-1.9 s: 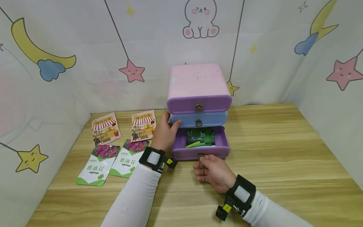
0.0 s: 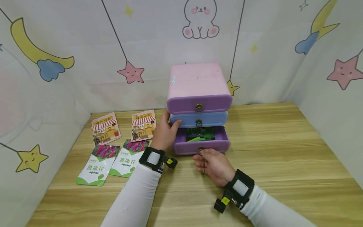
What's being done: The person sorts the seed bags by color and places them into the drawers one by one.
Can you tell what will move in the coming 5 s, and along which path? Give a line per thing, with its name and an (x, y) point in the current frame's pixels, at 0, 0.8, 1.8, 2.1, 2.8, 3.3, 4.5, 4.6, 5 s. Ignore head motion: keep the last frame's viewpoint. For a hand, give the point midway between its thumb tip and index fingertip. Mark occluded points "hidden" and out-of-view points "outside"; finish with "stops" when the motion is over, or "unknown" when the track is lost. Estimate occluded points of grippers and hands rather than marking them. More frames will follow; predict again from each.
purple bottom drawer: (201, 144) (201, 142) (200, 139) (200, 138) (200, 135) (201, 134) (201, 132) stops
right hand: (197, 151) (197, 148) (195, 145) (195, 143) (195, 140) (195, 139) (194, 136) stops

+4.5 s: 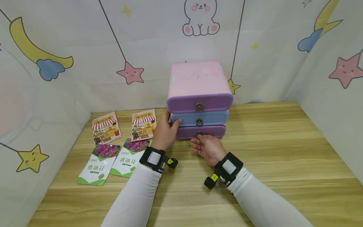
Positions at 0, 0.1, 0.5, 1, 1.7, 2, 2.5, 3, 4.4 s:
left hand: (175, 113) (175, 112) (174, 112) (174, 112) (174, 112) (174, 112) (174, 112) (176, 114) (179, 123)
right hand: (195, 135) (195, 135) (195, 135) (194, 133) (195, 134) (197, 135) (200, 136) (200, 131) (198, 126)

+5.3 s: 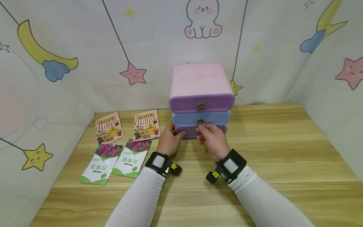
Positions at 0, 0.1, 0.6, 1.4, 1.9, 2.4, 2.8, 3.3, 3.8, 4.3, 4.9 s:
light blue drawer: (201, 119) (201, 119) (201, 118) (202, 119) (202, 120) (202, 122) (202, 123) (203, 125) (203, 127) (204, 129) (204, 131)
right hand: (196, 126) (195, 125) (196, 125) (198, 125) (198, 127) (198, 129) (199, 131) (200, 134) (200, 139) (201, 142) (201, 147)

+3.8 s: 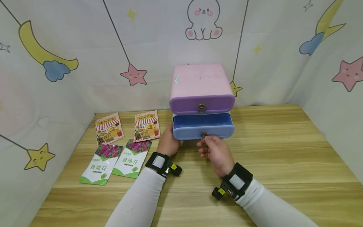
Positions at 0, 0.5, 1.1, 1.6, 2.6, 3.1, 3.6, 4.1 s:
light blue drawer: (204, 127) (204, 130) (205, 132) (204, 134) stops
right hand: (200, 139) (201, 143) (201, 147) (201, 151) (200, 153) stops

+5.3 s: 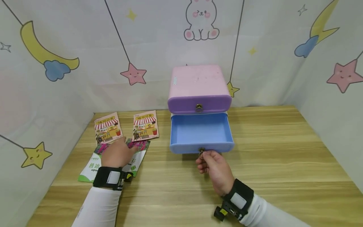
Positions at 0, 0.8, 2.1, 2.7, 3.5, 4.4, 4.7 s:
green and white flower seed bag: (136, 159) (134, 160) (132, 158) (126, 155) (119, 146) (135, 138) (140, 137)
left hand: (130, 143) (130, 150) (126, 144) (118, 141) (109, 134) (127, 126) (131, 125)

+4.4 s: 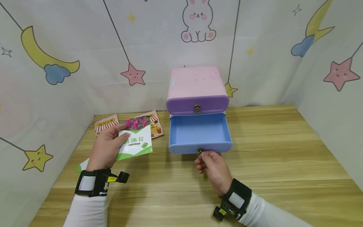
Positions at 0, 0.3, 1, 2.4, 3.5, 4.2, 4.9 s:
light blue drawer: (200, 135) (200, 135) (201, 135) (201, 135) (204, 135) (206, 135) (208, 135)
green and white flower seed bag: (134, 139) (139, 138) (151, 137) (172, 138) (180, 138) (185, 138) (188, 134)
left hand: (127, 127) (130, 126) (143, 126) (164, 127) (172, 126) (176, 126) (177, 123)

